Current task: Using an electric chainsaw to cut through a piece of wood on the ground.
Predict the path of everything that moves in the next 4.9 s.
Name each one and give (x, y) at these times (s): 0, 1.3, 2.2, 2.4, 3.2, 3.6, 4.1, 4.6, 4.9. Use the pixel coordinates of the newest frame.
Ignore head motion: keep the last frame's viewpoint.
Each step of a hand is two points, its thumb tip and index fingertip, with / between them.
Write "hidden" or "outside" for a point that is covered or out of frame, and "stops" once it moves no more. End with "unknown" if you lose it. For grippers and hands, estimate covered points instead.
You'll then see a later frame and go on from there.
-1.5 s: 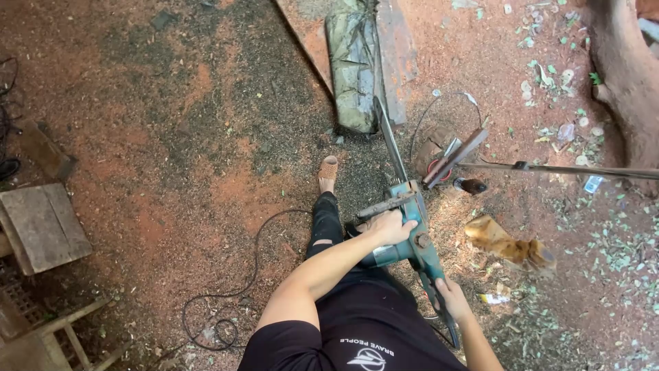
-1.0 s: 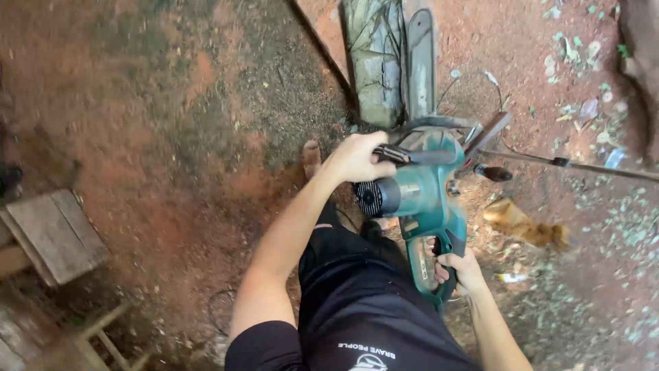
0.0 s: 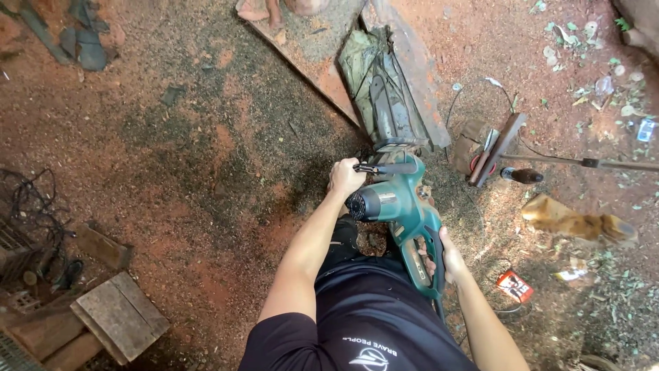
teal electric chainsaw: (403, 196) (397, 187) (396, 198) (396, 194) (396, 183) (396, 187) stops
left hand: (366, 170)/(361, 171) (359, 156)/(357, 160) (355, 164)/(354, 169) (356, 160)/(354, 166) (354, 153)/(353, 154) (355, 159)/(354, 160) (354, 163)/(352, 163) stops
right hand: (446, 230)/(424, 249) (439, 214)/(415, 235) (436, 223)/(413, 244) (438, 219)/(413, 239) (436, 208)/(412, 229) (436, 212)/(413, 234) stops

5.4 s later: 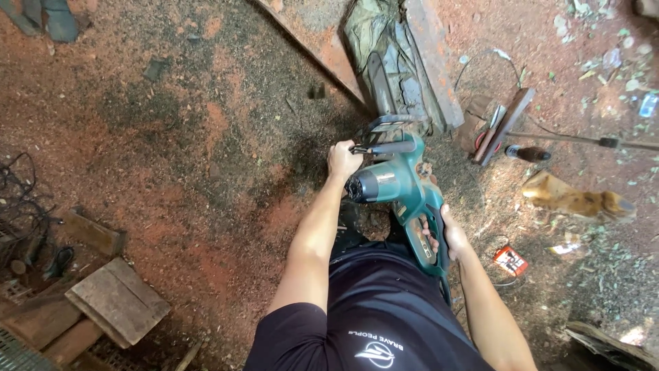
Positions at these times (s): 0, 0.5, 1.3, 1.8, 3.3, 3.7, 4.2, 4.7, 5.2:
teal electric chainsaw: (404, 179) (424, 171) (415, 161) (420, 157) (360, 156) (357, 150) (353, 148) (353, 144) (348, 145)
left hand: (361, 148)/(359, 154) (386, 138)/(379, 144) (386, 130)/(382, 129) (396, 121)/(392, 120) (331, 106)/(328, 110) (326, 100)/(327, 104) (322, 98)/(324, 101) (321, 95)/(325, 99) (320, 98)/(317, 103)
right hand: (446, 203)/(423, 225) (468, 208)/(436, 225) (455, 200)/(424, 218) (459, 192)/(427, 211) (385, 195)/(357, 209) (380, 187)/(354, 201) (375, 185)/(351, 199) (372, 180)/(348, 196) (367, 183)/(346, 198)

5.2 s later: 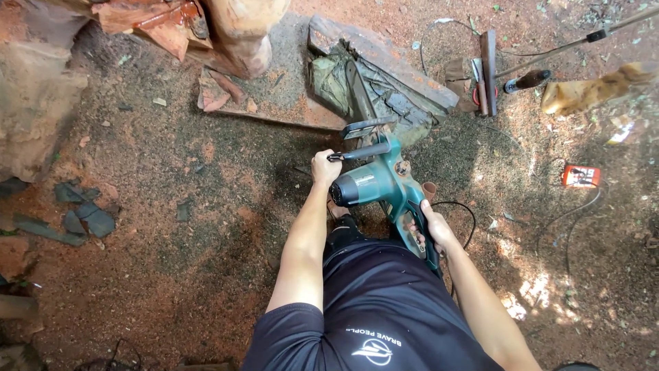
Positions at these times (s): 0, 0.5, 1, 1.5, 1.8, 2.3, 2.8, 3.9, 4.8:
teal electric chainsaw: (385, 178) (401, 185) (487, 175) (488, 125) (483, 106) (503, 86) (507, 82) (512, 102) (488, 151)
left hand: (338, 156)/(338, 161) (352, 162)/(348, 172) (432, 161)/(424, 178) (432, 130)/(431, 148) (426, 120)/(428, 136) (446, 109)/(446, 125) (458, 98)/(457, 114) (467, 109)/(468, 121) (429, 150)/(428, 162)
right hand: (423, 199)/(412, 221) (438, 207)/(438, 228) (548, 210)/(539, 231) (557, 118)/(557, 149) (549, 95)/(552, 120) (562, 74)/(563, 102) (564, 71)/(561, 104) (572, 84)/(567, 121) (546, 150)/(537, 180)

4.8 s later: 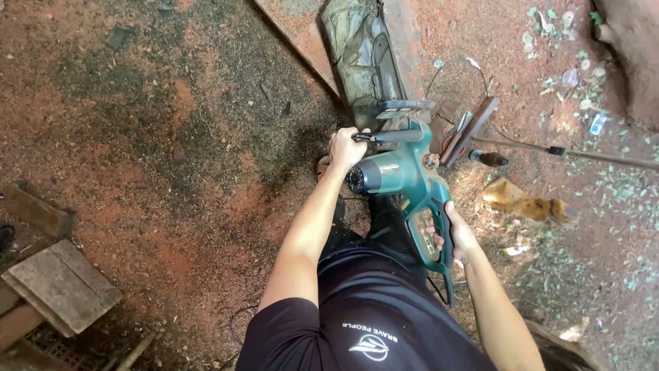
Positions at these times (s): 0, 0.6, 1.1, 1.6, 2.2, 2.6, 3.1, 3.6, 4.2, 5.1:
teal electric chainsaw: (413, 169) (425, 186) (442, 182) (429, 169) (427, 166) (433, 164) (435, 165) (424, 166) (421, 166) (465, 191)
left hand: (369, 132)/(362, 143) (378, 157)/(371, 168) (396, 160)/(386, 173) (379, 146)/(372, 159) (378, 142)/(373, 154) (384, 140)/(379, 151) (386, 142)/(383, 152) (374, 140)/(371, 148) (369, 145)/(369, 148) (411, 171)/(409, 187)
right hand: (453, 199)/(431, 221) (464, 224)/(447, 240) (493, 215)/(472, 235) (480, 199)/(463, 222) (478, 195)/(461, 220) (483, 191)/(464, 217) (490, 188)/(473, 215) (482, 199)/(457, 225) (478, 194)/(455, 223) (529, 224)/(504, 241)

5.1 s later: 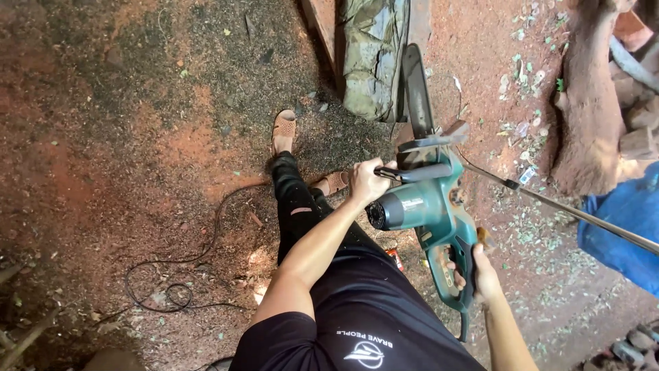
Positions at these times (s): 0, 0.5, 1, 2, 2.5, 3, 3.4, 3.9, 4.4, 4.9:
teal electric chainsaw: (435, 198) (424, 190) (423, 189) (424, 205) (439, 213) (431, 206) (431, 202) (426, 198) (421, 184) (426, 191)
left hand: (393, 162)/(384, 177) (387, 155)/(375, 166) (384, 153)/(374, 165) (379, 176)/(369, 193) (401, 178)/(389, 193) (393, 176)/(381, 187) (391, 171)/(382, 181) (383, 166)/(376, 178) (376, 149)/(369, 161) (380, 155)/(372, 168)
right hand: (478, 244)/(449, 254) (463, 227)/(435, 244) (462, 228)/(436, 244) (461, 246)/(440, 263) (474, 255)/(445, 264) (468, 240)/(445, 256) (469, 236)/(445, 252) (464, 234)/(443, 250) (461, 221)/(438, 238) (469, 228)/(444, 246)

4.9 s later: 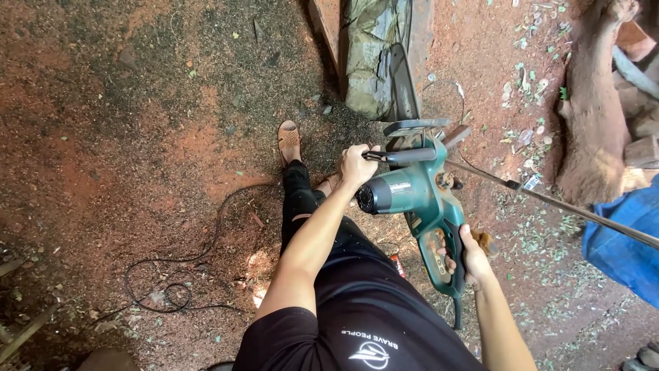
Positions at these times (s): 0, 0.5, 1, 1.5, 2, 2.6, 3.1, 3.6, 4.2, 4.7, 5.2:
teal electric chainsaw: (424, 185) (424, 195) (428, 205) (428, 218) (441, 227) (427, 215) (422, 203) (418, 194) (415, 186) (419, 192) (420, 206)
left hand: (379, 148)/(371, 161) (378, 160)/(372, 173) (383, 171)/(375, 183) (385, 188)/(375, 201) (396, 195)/(384, 210) (380, 181)/(370, 200) (375, 167)/(370, 184) (374, 161)/(367, 174) (370, 152)/(362, 166) (374, 159)/(365, 173) (372, 172)/(361, 190)
right hand: (467, 224)/(443, 243) (466, 236)/(444, 253) (471, 242)/(446, 261) (476, 259)/(452, 276) (488, 273)/(464, 295) (473, 254)/(453, 273) (466, 242)/(447, 260) (461, 234)/(443, 253) (456, 225)/(436, 245) (465, 232)/(446, 252) (462, 248)/(447, 272)

